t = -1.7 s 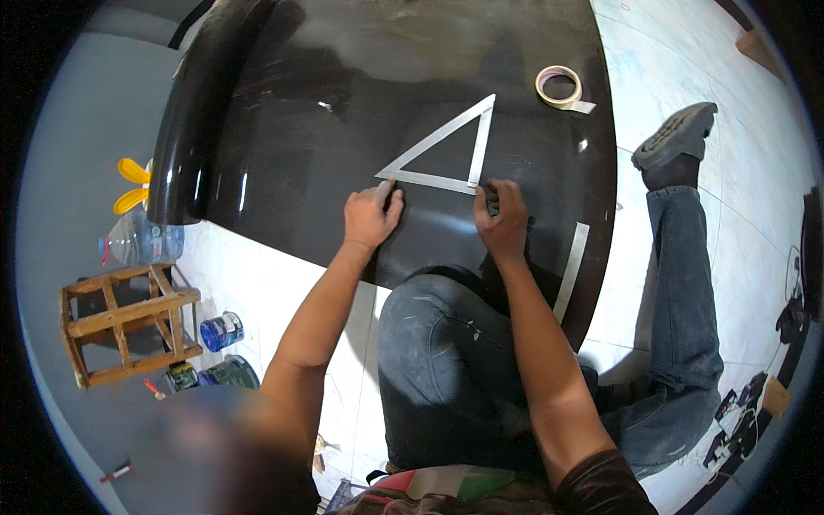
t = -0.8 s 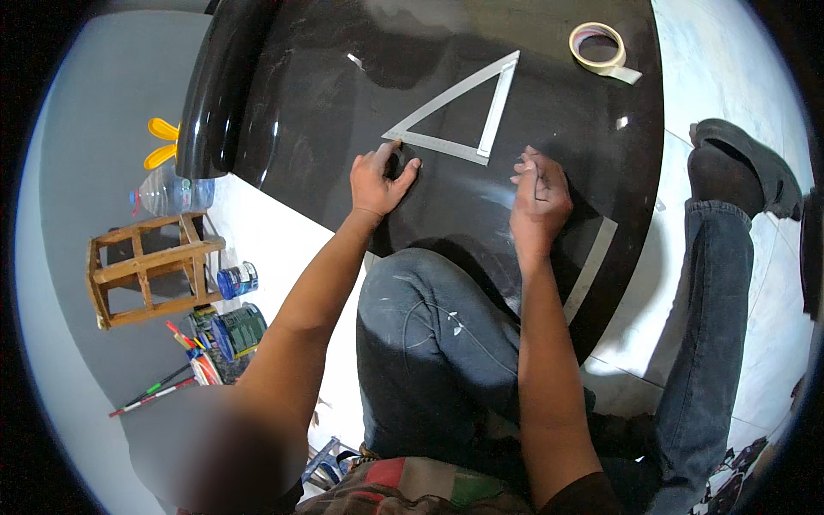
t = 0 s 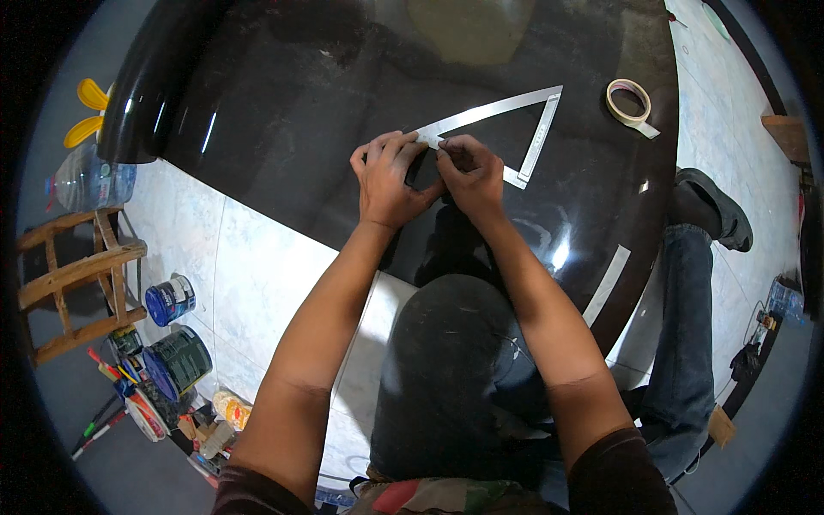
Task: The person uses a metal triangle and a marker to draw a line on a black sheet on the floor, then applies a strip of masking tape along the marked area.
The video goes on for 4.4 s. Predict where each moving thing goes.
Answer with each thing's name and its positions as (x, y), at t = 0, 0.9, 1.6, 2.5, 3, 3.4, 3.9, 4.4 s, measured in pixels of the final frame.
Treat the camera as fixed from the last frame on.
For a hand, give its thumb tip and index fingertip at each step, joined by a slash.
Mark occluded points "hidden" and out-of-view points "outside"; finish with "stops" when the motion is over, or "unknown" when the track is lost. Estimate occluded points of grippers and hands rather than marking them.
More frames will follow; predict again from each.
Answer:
left hand: (437, 179)/(421, 143) (452, 185)/(422, 143) (449, 184)/(423, 143) (444, 184)/(423, 146) stops

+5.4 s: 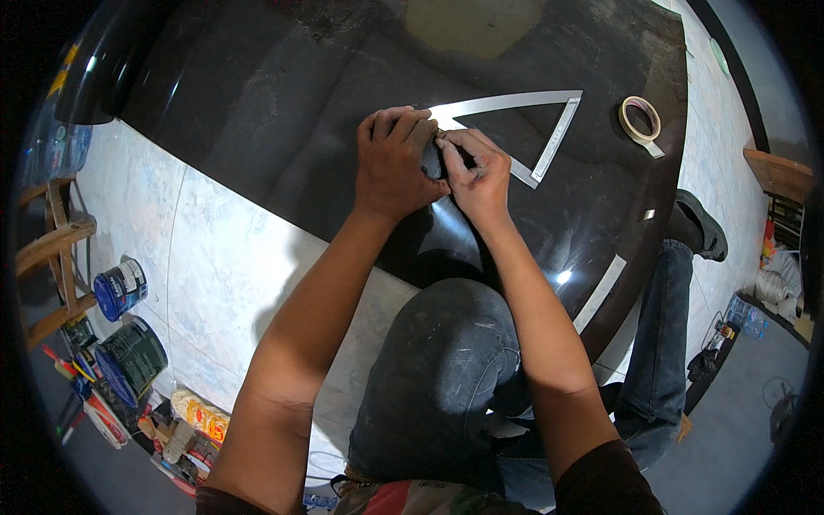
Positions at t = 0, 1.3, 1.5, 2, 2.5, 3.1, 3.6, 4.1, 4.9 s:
metal triangle ruler: (514, 129) (514, 129) (514, 129) (516, 131) (522, 127) (515, 133) (528, 131) (467, 107) (257, 150)
left hand: (456, 170)/(432, 123) (449, 171)/(431, 125) (456, 172)/(435, 125) (461, 176)/(436, 118) (451, 172)/(433, 121) (449, 173)/(426, 123) (455, 165)/(437, 95) (402, 136)/(377, 87) (276, 181)/(223, 163)
right hand: (445, 144)/(446, 139) (443, 134)/(444, 135) (445, 134)/(446, 136) (546, 126)/(541, 123) (463, 118)/(463, 116) (564, 121)/(557, 112) (676, 230)/(671, 228) (652, 244)/(649, 243) (650, 242)/(651, 238)

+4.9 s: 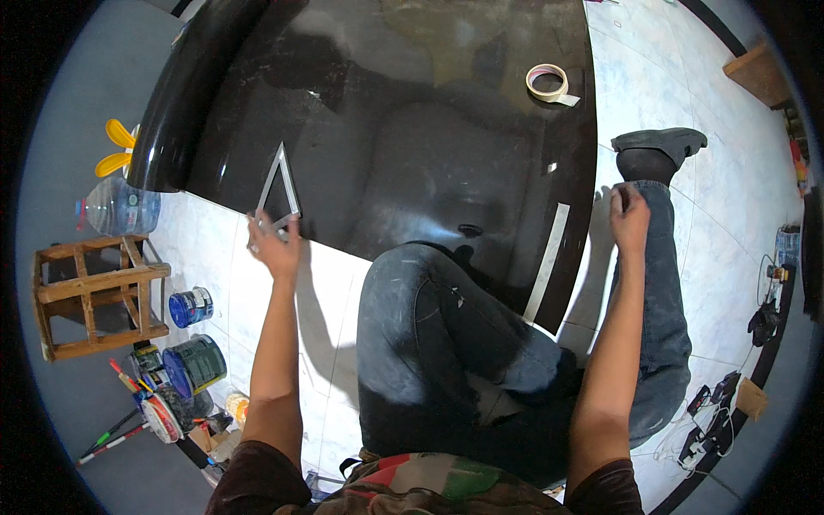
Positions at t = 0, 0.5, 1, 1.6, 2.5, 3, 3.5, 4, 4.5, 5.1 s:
roll of masking tape: (546, 82) (546, 82) (546, 82) (538, 93) (528, 106) (523, 141) (512, 154) (494, 164) (457, 153) (453, 140)
left hand: (295, 219)/(260, 211) (391, 199)/(351, 162) (511, 216)/(491, 149) (527, 114)/(536, 103) (514, 89)/(518, 95) (517, 133)/(522, 135) (514, 150)/(510, 147) (516, 164)/(490, 161) (475, 142)/(448, 146) (468, 148)/(442, 143)
right hand: (612, 188)/(616, 185) (532, 253)/(554, 207) (541, 246)/(571, 206) (549, 235)/(566, 208) (546, 187)/(573, 179) (560, 155)/(543, 176) (557, 174)/(548, 174) (561, 193)/(554, 196) (565, 200)/(559, 204) (565, 199)/(564, 198)

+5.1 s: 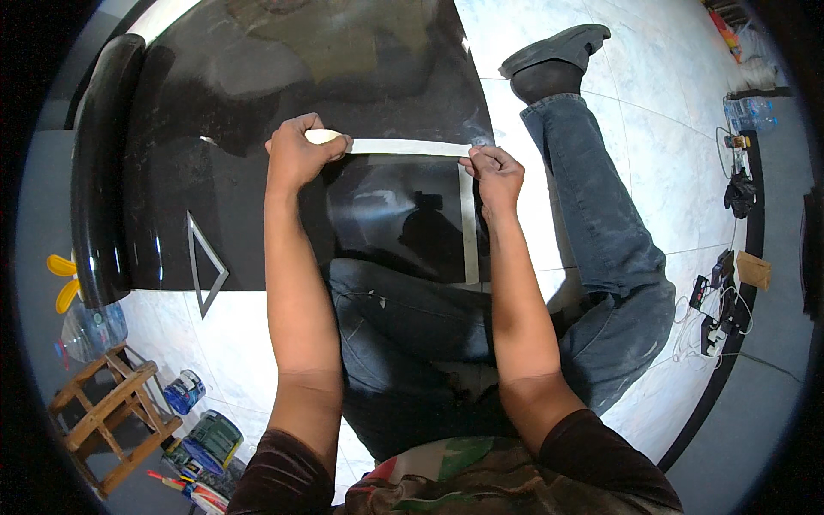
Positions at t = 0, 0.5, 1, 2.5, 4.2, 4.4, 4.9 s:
roll of masking tape: (326, 142) (327, 144) (322, 148) (221, 177) (244, 183) stops
left hand: (344, 142)/(318, 150) (350, 146)/(320, 151) (342, 136)/(313, 157) (227, 166)/(217, 176) (255, 183)/(233, 178) stops

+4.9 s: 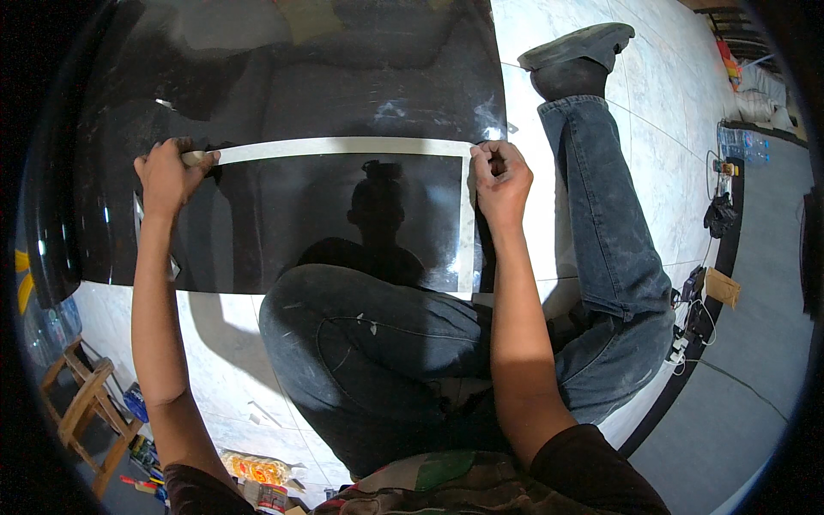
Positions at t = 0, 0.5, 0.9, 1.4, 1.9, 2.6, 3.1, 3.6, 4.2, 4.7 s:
right hand: (478, 151)/(482, 152) (477, 150)/(481, 152) (472, 145)/(482, 146) (473, 146)/(479, 144) (473, 146)/(481, 144) (475, 146)/(494, 149) (481, 138)/(490, 145) (480, 139)/(503, 147) stops

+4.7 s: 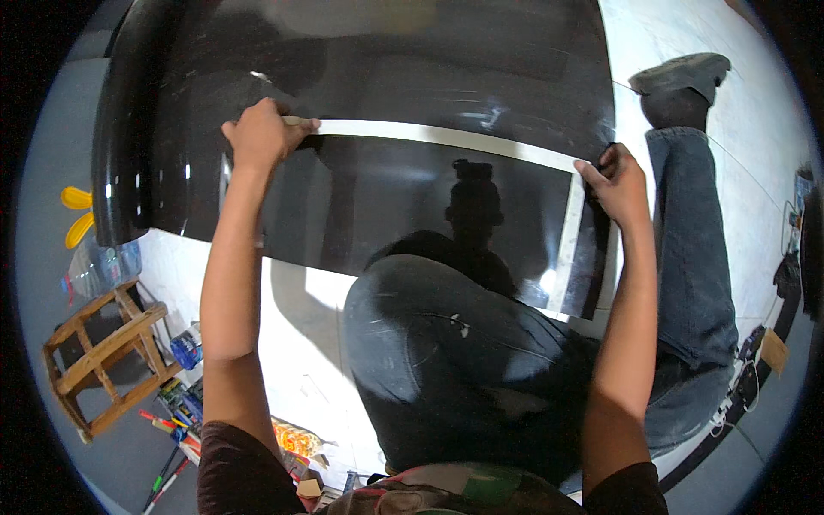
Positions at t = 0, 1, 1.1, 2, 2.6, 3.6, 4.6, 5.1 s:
roll of masking tape: (296, 124) (265, 129) (265, 126) (266, 128) (267, 135) (262, 133) (272, 118) (260, 130)
left hand: (312, 125)/(281, 116) (266, 121)/(264, 108) (271, 122)/(267, 108) (283, 129)/(265, 124) (284, 128)/(265, 132) (275, 131)/(251, 124) (291, 120)/(272, 116) (281, 110)/(233, 128)
right hand: (579, 163)/(604, 169) (583, 162)/(608, 166) (585, 162)/(609, 167) (434, 217)/(427, 187) (504, 222)/(505, 183) (528, 182)/(575, 147) (542, 162)/(578, 134) (564, 157)/(594, 138)

